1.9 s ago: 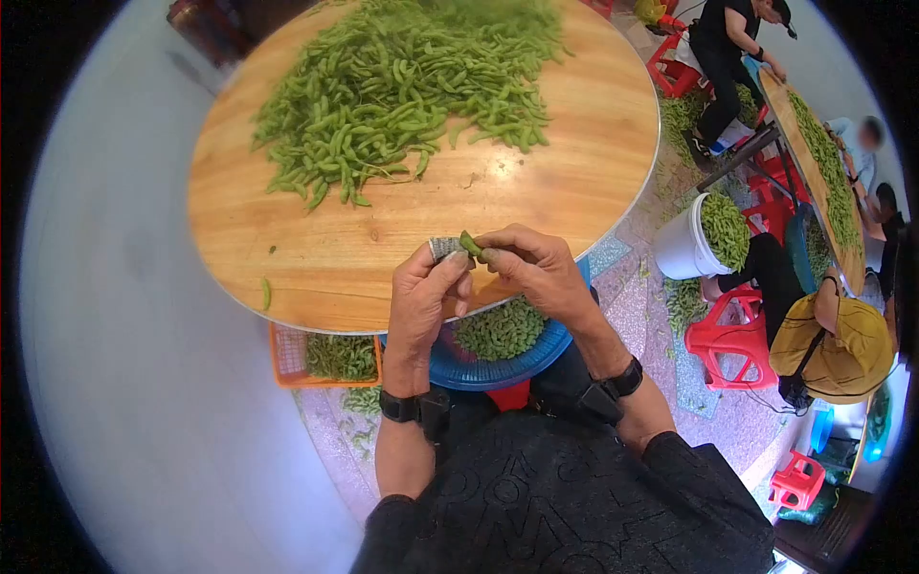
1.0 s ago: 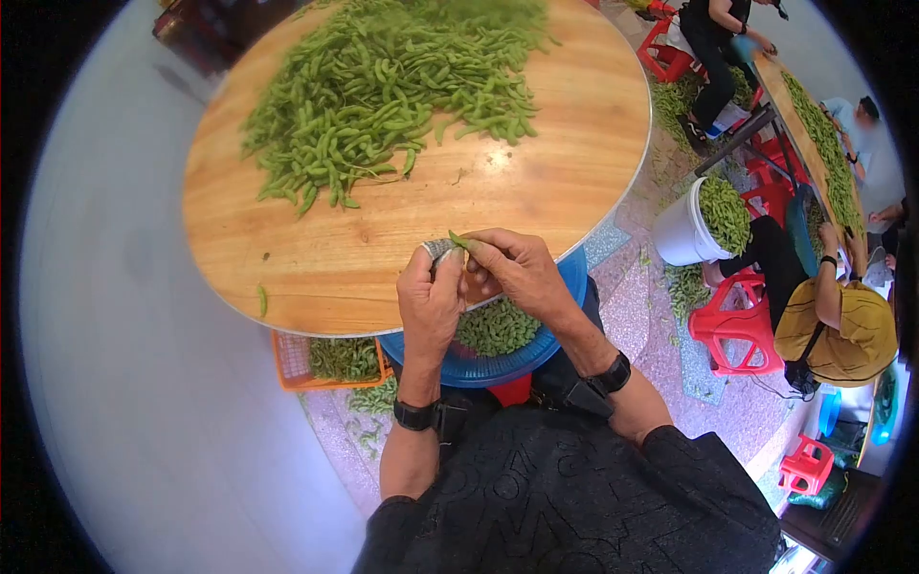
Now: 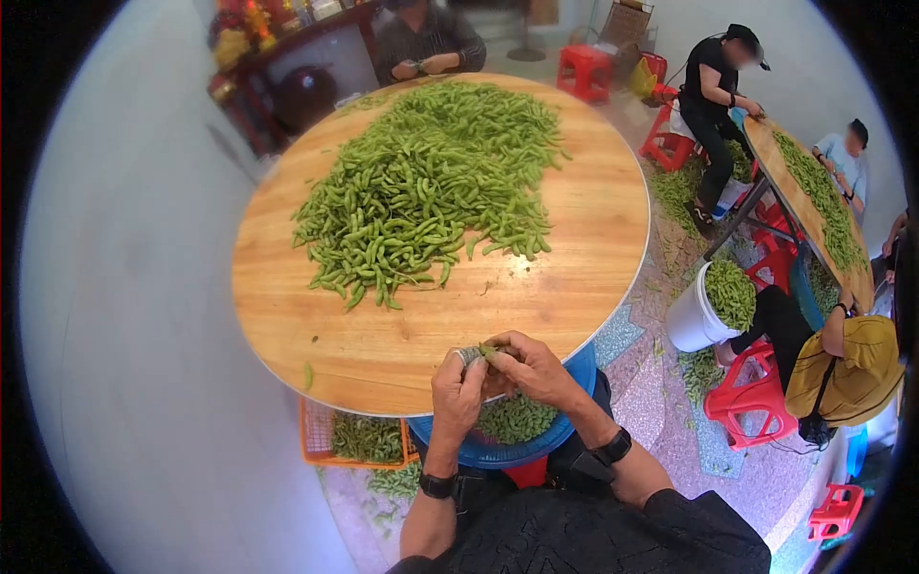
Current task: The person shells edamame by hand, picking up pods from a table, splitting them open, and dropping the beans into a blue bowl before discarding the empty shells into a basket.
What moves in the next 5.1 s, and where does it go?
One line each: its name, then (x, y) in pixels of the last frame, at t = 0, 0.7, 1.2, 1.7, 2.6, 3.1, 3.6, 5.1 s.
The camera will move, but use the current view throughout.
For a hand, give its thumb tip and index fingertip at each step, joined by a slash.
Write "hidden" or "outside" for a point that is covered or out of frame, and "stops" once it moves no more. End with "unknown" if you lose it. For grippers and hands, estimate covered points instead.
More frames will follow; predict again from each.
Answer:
green edamame pod: (487, 350) (474, 375) hidden hidden hidden hidden hidden hidden
green edamame pod: hidden hidden hidden (544, 243) (488, 338) (489, 337) (492, 343) (493, 335)
left hand: (480, 361)/(481, 364) (463, 387)/(464, 384) (370, 480)/(372, 480) (361, 463)/(362, 460) (485, 348)/(490, 353) stops
right hand: (495, 355)/(487, 352) (490, 377)/(482, 370) (527, 393)/(520, 380) (548, 248)/(550, 239) (503, 352)/(497, 334) (502, 353)/(498, 334) (504, 352)/(496, 337) (500, 334)/(495, 335)

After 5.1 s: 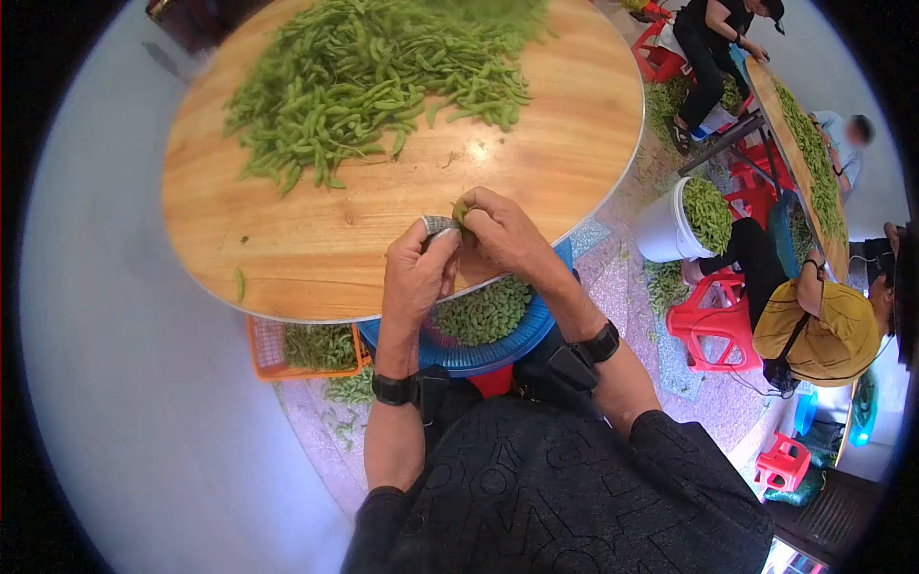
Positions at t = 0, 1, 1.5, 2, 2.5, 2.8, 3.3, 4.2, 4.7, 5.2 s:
green edamame pod: (459, 215) (441, 226) (397, 267) hidden hidden hidden hidden hidden hidden hidden
green edamame pod: hidden hidden hidden hidden hidden (518, 111) (480, 182) (460, 207) stops
left hand: (453, 233)/(457, 242) (434, 224)/(437, 225) (379, 260)/(381, 253) (316, 401)/(311, 393) (296, 381)/(297, 372) (309, 336)/(306, 317) (436, 226)/(445, 225) (454, 223)/(459, 228) stops
right hand: (468, 214)/(461, 216) (458, 234)/(445, 242) (456, 248)/(443, 259) (483, 288)/(460, 298) (535, 137)/(530, 135) (514, 119)/(524, 113) (486, 201)/(483, 189) (477, 231)/(469, 205) (478, 232)/(473, 205) (477, 228)/(468, 216)

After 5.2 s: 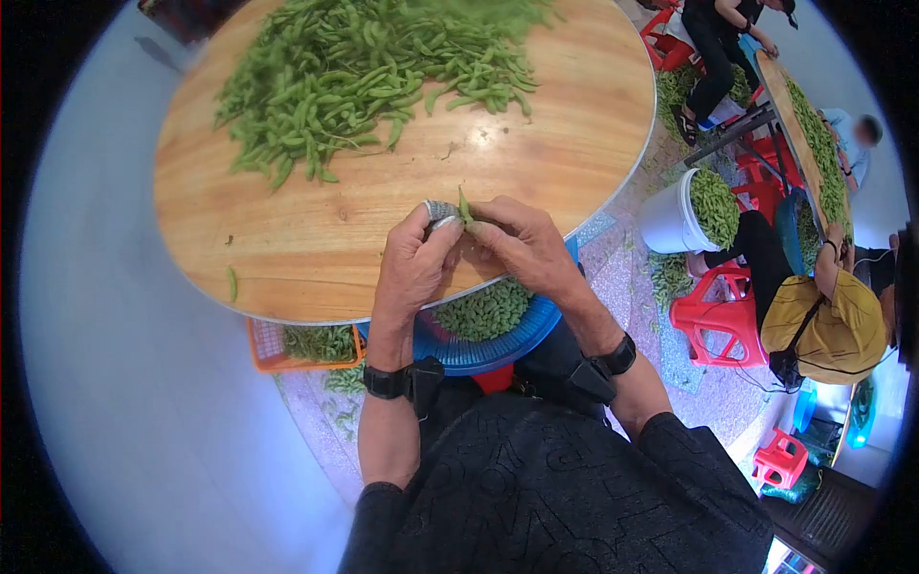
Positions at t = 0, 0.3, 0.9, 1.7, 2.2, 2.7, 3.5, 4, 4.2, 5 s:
right hand: (478, 227)/(469, 213) (475, 225)/(464, 225) (484, 226)/(498, 226) (481, 222)/(464, 229) (483, 222)/(464, 222) (479, 219)/(459, 218) (464, 207)/(451, 218) (467, 213)/(451, 222) (469, 216)/(453, 223) (463, 210)/(447, 223)

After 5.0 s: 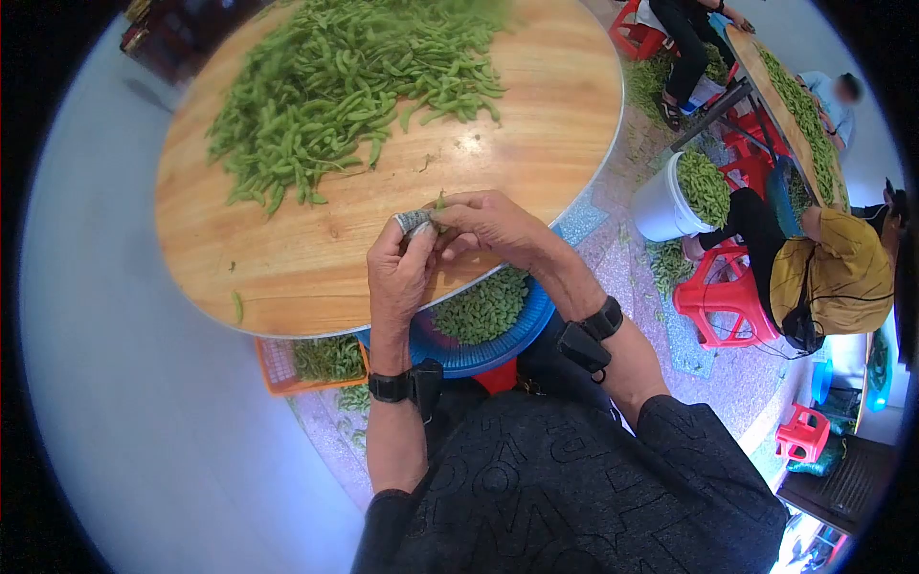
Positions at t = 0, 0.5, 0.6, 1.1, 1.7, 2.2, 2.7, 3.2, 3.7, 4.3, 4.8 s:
green edamame pod: (438, 214) (435, 213) (433, 214) (311, 372) hidden hidden hidden hidden hidden hidden hidden
green edamame pod: (492, 109) (492, 109) (492, 109) (492, 109) (492, 109) (489, 101) (456, 169) (419, 245) (423, 248) (432, 245) (438, 264)
left hand: (430, 227)/(437, 222) (420, 227)/(427, 225) (419, 227)/(425, 223) (308, 387)/(307, 377) (309, 405)/(311, 404) (288, 386)/(284, 371) (377, 278)/(382, 263) (408, 264)/(417, 263) (409, 263)/(418, 265) (429, 262)/(426, 270) (426, 270)/(419, 276)
right hand: (438, 215)/(426, 228) (449, 225)/(428, 226) (451, 226)/(431, 223) (472, 275)/(448, 277) (518, 121)/(514, 118) (501, 102)/(501, 97) (471, 175)/(462, 173) (446, 260)/(430, 239) (447, 263)/(430, 238) (439, 248)/(436, 235) (433, 244)/(436, 260)

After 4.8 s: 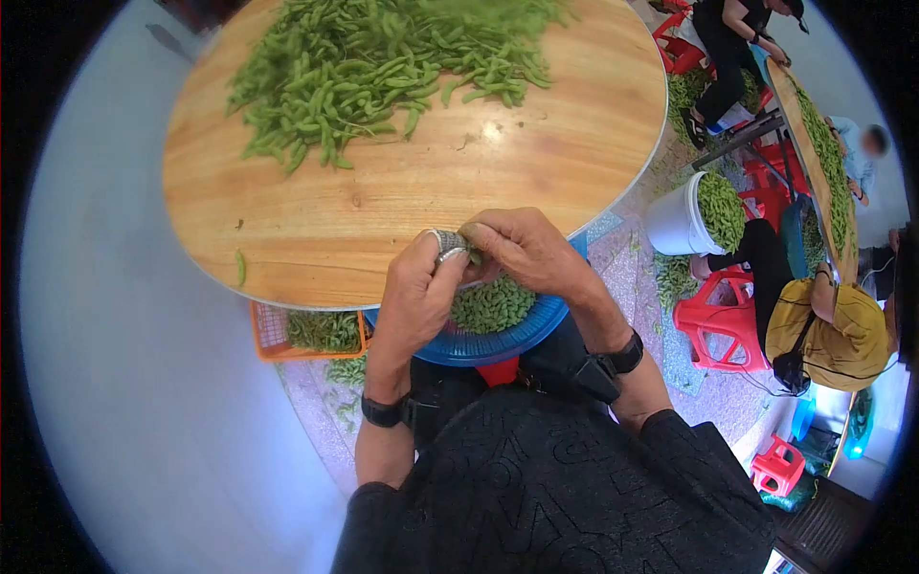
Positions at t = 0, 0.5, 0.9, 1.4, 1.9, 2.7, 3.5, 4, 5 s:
green edamame pod: (471, 251) (467, 250) (465, 228) (460, 228) (454, 226) (445, 218) (446, 234) (445, 230) (444, 226)
left hand: (458, 256)/(449, 261) (446, 249)/(456, 251) (455, 248)/(453, 252) (449, 245)/(446, 251) (441, 235)/(447, 234) (437, 236)/(443, 241) (433, 248)/(444, 246) (444, 248)/(452, 241) (439, 245)/(447, 249)
right hand: (470, 230)/(468, 246) (481, 232)/(461, 236) (473, 221)/(458, 228) (472, 219)/(458, 219) (471, 212)/(449, 217) (465, 228)/(455, 232) (474, 244)/(462, 245) (473, 243)/(463, 227) (471, 247)/(463, 224)

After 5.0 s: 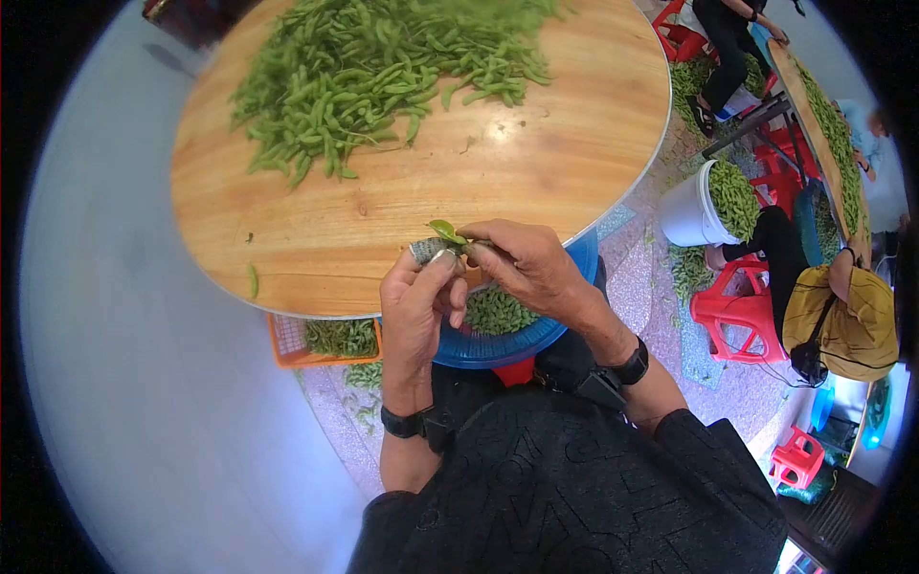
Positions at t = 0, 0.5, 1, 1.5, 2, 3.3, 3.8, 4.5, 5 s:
green edamame pod: (448, 232) (451, 235) (457, 238) (459, 241) (466, 243) (466, 250) (467, 250) (401, 267) (307, 388)
left hand: (443, 252)/(451, 255) (451, 253)/(459, 255) (455, 254)/(462, 255) (460, 256)/(463, 259) (466, 263)/(468, 264) (466, 266)/(470, 265) (467, 269)/(468, 268) (404, 283)/(407, 278) (314, 392)/(315, 392)
right hand: (476, 252)/(466, 229) (477, 257)/(474, 235) (481, 260)/(480, 240) (482, 264)/(475, 240) (485, 249)/(472, 255) (481, 244)/(467, 246) (480, 248)/(467, 248) (511, 233)/(486, 254) (512, 276)/(483, 281)

